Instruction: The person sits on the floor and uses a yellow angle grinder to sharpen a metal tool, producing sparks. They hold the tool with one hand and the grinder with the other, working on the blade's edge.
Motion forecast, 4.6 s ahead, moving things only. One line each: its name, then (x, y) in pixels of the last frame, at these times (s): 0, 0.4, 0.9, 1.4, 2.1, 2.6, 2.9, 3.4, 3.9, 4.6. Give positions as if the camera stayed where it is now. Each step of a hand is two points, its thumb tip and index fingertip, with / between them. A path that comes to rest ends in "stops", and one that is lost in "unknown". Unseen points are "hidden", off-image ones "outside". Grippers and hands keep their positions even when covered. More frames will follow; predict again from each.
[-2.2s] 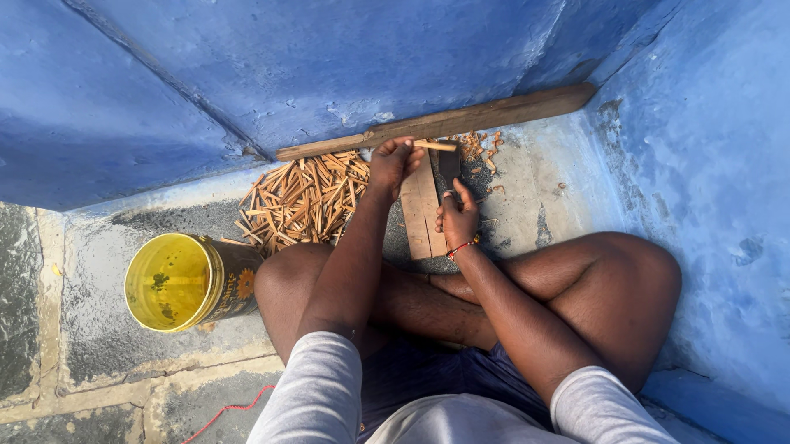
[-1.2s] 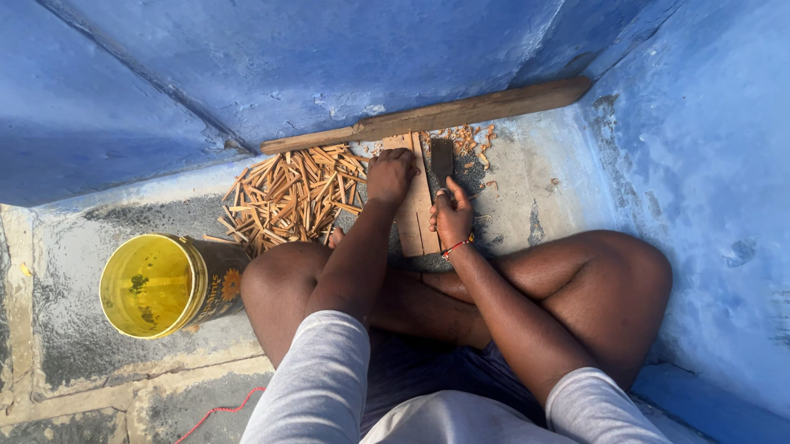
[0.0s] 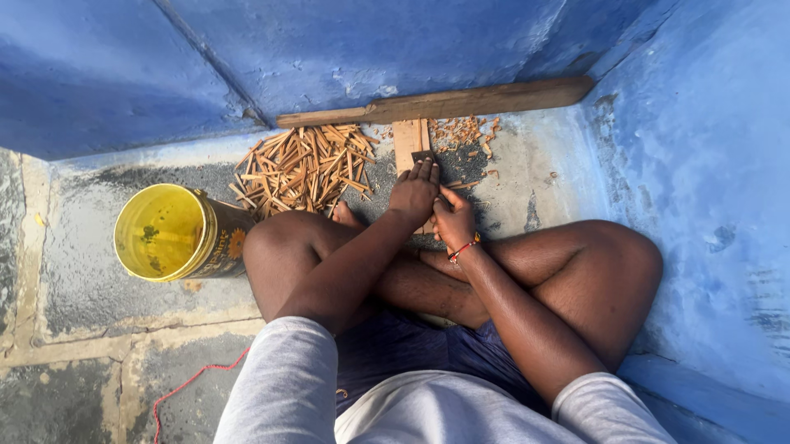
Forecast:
small wooden stick: (425, 138) (425, 138) (425, 138) (425, 138) hidden hidden hidden hidden (418, 107) hidden
wide metal chisel with dark handle: (430, 175) (424, 147) (430, 140) (431, 167) (432, 133) (432, 139) (435, 146) (461, 140) (449, 147) (450, 161)
left hand: (432, 195)/(433, 163) (425, 168)/(429, 138) (428, 164)/(432, 132) (431, 184)/(433, 153) (432, 151)/(436, 122) (428, 156)/(434, 124) (417, 147)/(418, 113) (415, 139)/(415, 135) (421, 119)/(403, 91) (218, 130)/(202, 116)
right hand: (434, 200)/(434, 185) (431, 180)/(430, 167) (434, 172)/(431, 158) (437, 191)/(432, 183) (436, 166)/(435, 155) (433, 167)/(432, 155) (434, 163)/(439, 147) (456, 160)/(464, 145) (445, 166)/(451, 154) (443, 177)/(453, 163)

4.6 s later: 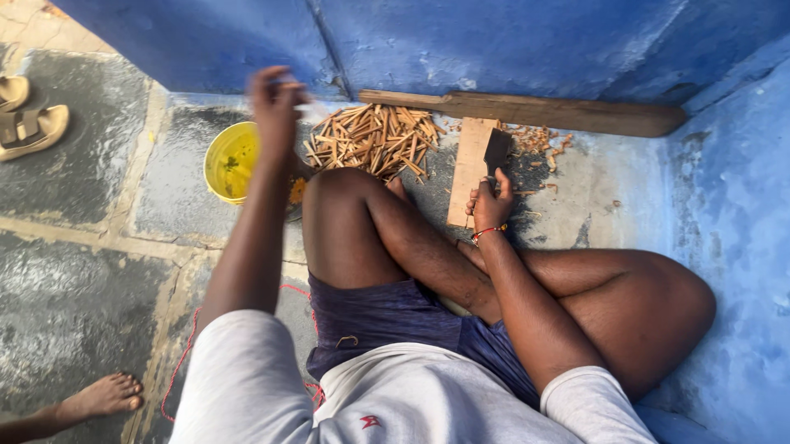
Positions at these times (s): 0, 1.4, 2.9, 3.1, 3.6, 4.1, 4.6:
wide metal chisel with dark handle: (492, 166) (476, 175) (475, 182) (472, 176) (493, 186) stops
yellow angle grinder: hidden hidden hidden (62, 316) (310, 236) (430, 266) (458, 237)
left hand: (294, 88)/(285, 73) (132, 367)/(113, 358) (210, 324)/(197, 311) (260, 260)/(249, 246) (379, 179)/(368, 159) (438, 217)/(437, 189) (389, 255)/(388, 230)
right hand: (483, 180)/(495, 169) (462, 197)/(480, 181) (462, 200)/(473, 190) (463, 195)/(473, 184) (460, 183)/(454, 174) (447, 222)/(422, 223) (485, 205)/(464, 201)

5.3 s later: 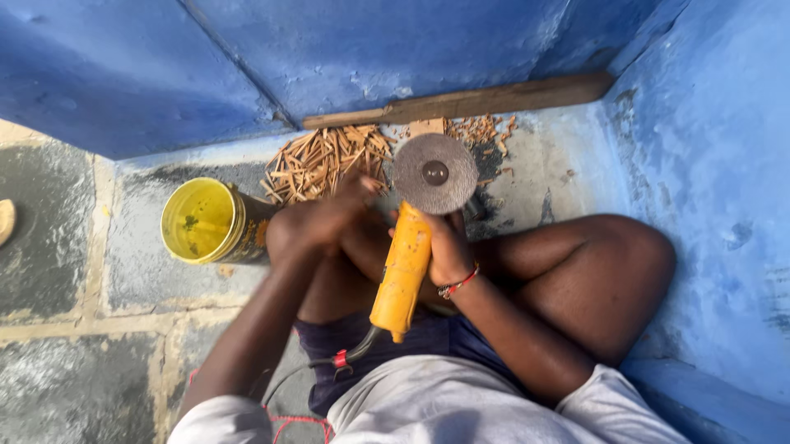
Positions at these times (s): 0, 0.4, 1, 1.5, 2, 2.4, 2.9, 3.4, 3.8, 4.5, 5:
yellow angle grinder: (411, 241) (418, 230) (428, 220) (436, 207) (430, 198) (424, 200) (418, 201) (421, 200) stops
left hand: (367, 189)/(366, 176) (433, 226)/(439, 209) (447, 221)/(442, 190) (453, 221)/(453, 212) (445, 210)/(442, 198) (441, 212)/(434, 202) (438, 207)/(433, 200) (441, 209)/(431, 196) stops
right hand: (420, 210)/(414, 194) (456, 187)/(442, 173) (471, 162)/(461, 155) (475, 144)/(466, 140) (451, 201)/(459, 174) (425, 280)/(442, 214) (431, 276)/(428, 229) (429, 279)/(426, 235) (428, 278)/(422, 232) (430, 282)/(427, 236) (437, 279)/(430, 231)

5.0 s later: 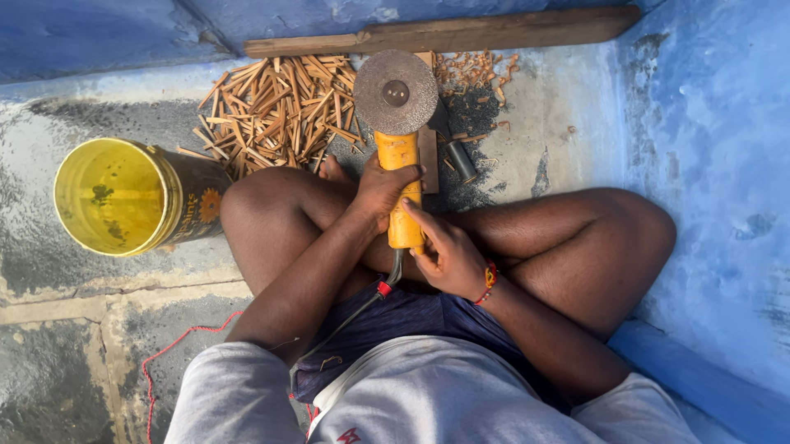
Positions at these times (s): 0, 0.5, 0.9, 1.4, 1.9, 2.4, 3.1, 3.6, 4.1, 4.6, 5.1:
wide metal chisel with dark handle: (446, 133) (446, 133) (446, 133) (446, 133) (437, 119) (502, 92) (529, 93) (529, 92) (534, 92) (538, 97) (532, 112)
yellow angle grinder: (400, 158) (401, 157) (400, 158) (398, 156) (394, 160) (393, 163) (401, 170) (403, 166) (413, 166) stops
left hand: (422, 169)/(409, 151) (424, 170)/(414, 152) (423, 171)/(411, 151) (422, 167)/(409, 151) (412, 156)/(410, 151) (410, 162)/(407, 151) (422, 165)/(420, 157) (425, 154)/(418, 153) (435, 165)/(427, 154) (434, 169)/(430, 155) (444, 171)/(431, 153)
right hand: (413, 252)/(407, 198) (412, 256)/(406, 200) (408, 256)/(406, 201) (466, 138)/(471, 122) (432, 135)/(443, 114) (501, 92)/(496, 91) (580, 62)/(519, 50) (569, 64)/(525, 38) (567, 60)/(528, 50) (575, 61)/(526, 53) (556, 68)/(513, 76)

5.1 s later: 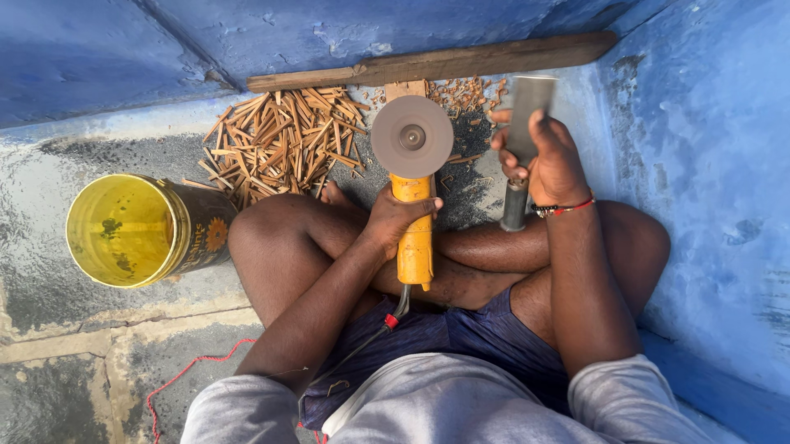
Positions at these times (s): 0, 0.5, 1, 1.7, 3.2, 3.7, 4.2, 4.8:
wide metal chisel with dark handle: (522, 150) (478, 268) (481, 295) (478, 308) (443, 265) (452, 261) (454, 265) (458, 265)
yellow angle grinder: (413, 199) (409, 201) (411, 200) (410, 198) (412, 202) (423, 204) stops
left hand: (440, 203)/(426, 186) (433, 202)/(424, 189) (434, 201)/(422, 189) (434, 197)/(423, 188) (434, 214)/(420, 191) (405, 213)/(386, 199) (401, 227)/(396, 220) (401, 226)/(396, 226)
right hand: (542, 112)/(502, 117) (466, 246)/(461, 248) (475, 265)/(465, 271) (479, 280)/(464, 280) (412, 259)/(417, 243) (424, 254)/(439, 255) (428, 255)/(444, 254) (432, 255)/(447, 254)

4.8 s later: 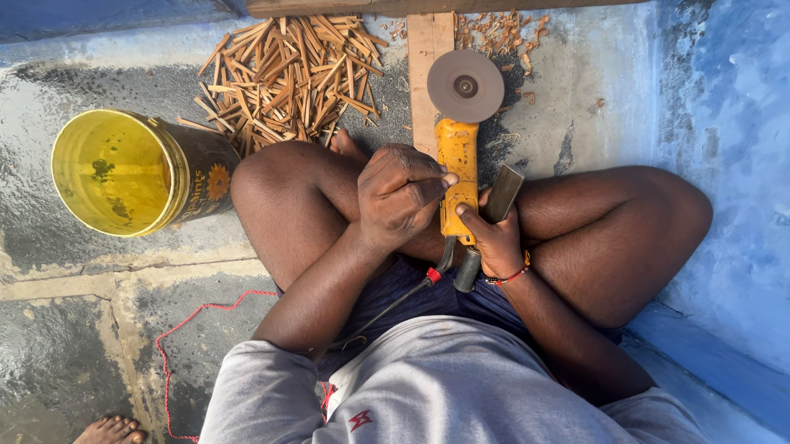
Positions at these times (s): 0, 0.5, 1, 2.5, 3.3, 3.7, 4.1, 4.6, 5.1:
wide metal chisel with dark handle: (491, 222) (495, 221) (482, 215) (522, 209) (579, 172) (573, 137) (566, 97) (571, 84) (569, 83)
yellow angle grinder: (459, 157) (463, 155) (442, 139) (428, 135) (443, 149) (436, 142) (442, 141) stops
left hand: (449, 184)/(447, 185) (445, 154)/(425, 161) (462, 151)/(451, 145) (454, 140)/(451, 136) (466, 154)/(461, 133) (462, 143)/(455, 133) (469, 143)/(455, 132) stops
right hand: (460, 209)/(476, 208) (463, 207)/(481, 207) (446, 207)/(467, 203) (508, 203)/(507, 195) (613, 174)/(584, 129) (581, 141)/(563, 103) (511, 124)/(513, 61) (506, 111)/(508, 61) (504, 108)/(512, 60)

